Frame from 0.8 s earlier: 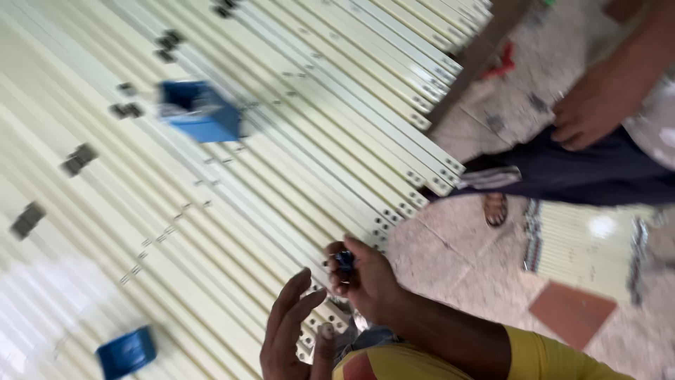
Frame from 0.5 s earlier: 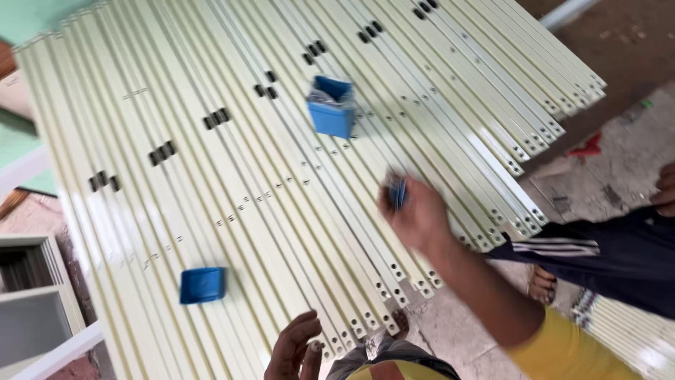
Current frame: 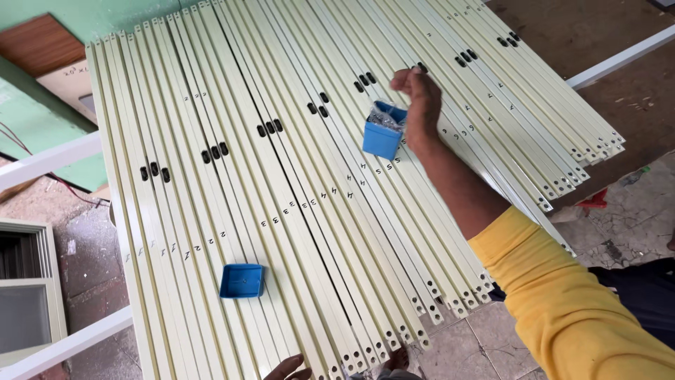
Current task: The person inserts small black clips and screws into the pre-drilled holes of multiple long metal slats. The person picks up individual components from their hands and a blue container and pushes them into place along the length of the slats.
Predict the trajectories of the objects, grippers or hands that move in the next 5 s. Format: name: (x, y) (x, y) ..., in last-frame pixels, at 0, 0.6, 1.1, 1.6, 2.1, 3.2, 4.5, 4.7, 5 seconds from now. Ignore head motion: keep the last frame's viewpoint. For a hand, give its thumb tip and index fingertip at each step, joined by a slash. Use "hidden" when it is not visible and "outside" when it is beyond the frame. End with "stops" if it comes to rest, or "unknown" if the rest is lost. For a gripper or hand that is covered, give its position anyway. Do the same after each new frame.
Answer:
blue plastic box: (384, 131) (375, 151) (347, 222) (364, 240) (366, 252) (360, 270) (355, 247) (367, 246) (324, 368)
blue plastic lid: (242, 281) (260, 264) (288, 246) (362, 226) (368, 224) (366, 247) (373, 234) (368, 271) (354, 357)
left hand: (302, 365)/(300, 353) (290, 284)/(243, 254) (300, 262)/(276, 254) (368, 252)/(353, 245) (376, 245)/(366, 228) (356, 225)/(356, 215) (370, 246)/(362, 213) (368, 232)/(369, 220) (351, 339)/(338, 293)
right hand: (414, 68)/(396, 78) (368, 153)/(376, 119) (360, 190)/(361, 152) (359, 202)/(357, 165) (357, 218)/(355, 177) (353, 252)/(360, 209) (373, 230)/(365, 178) (384, 214)/(370, 183) (381, 276)/(359, 230)

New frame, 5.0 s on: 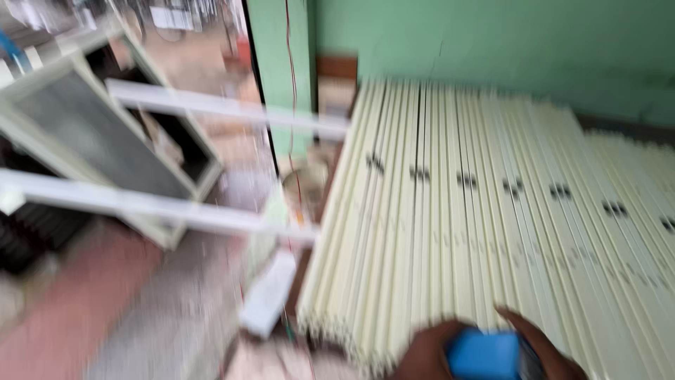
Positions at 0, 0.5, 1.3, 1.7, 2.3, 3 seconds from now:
blue plastic box: (485, 355) outside outside outside outside outside
blue plastic lid: (526, 359) outside outside outside outside outside
left hand: (481, 374)/(473, 335) outside outside outside outside outside
right hand: (504, 360)/(504, 306) outside outside outside outside outside

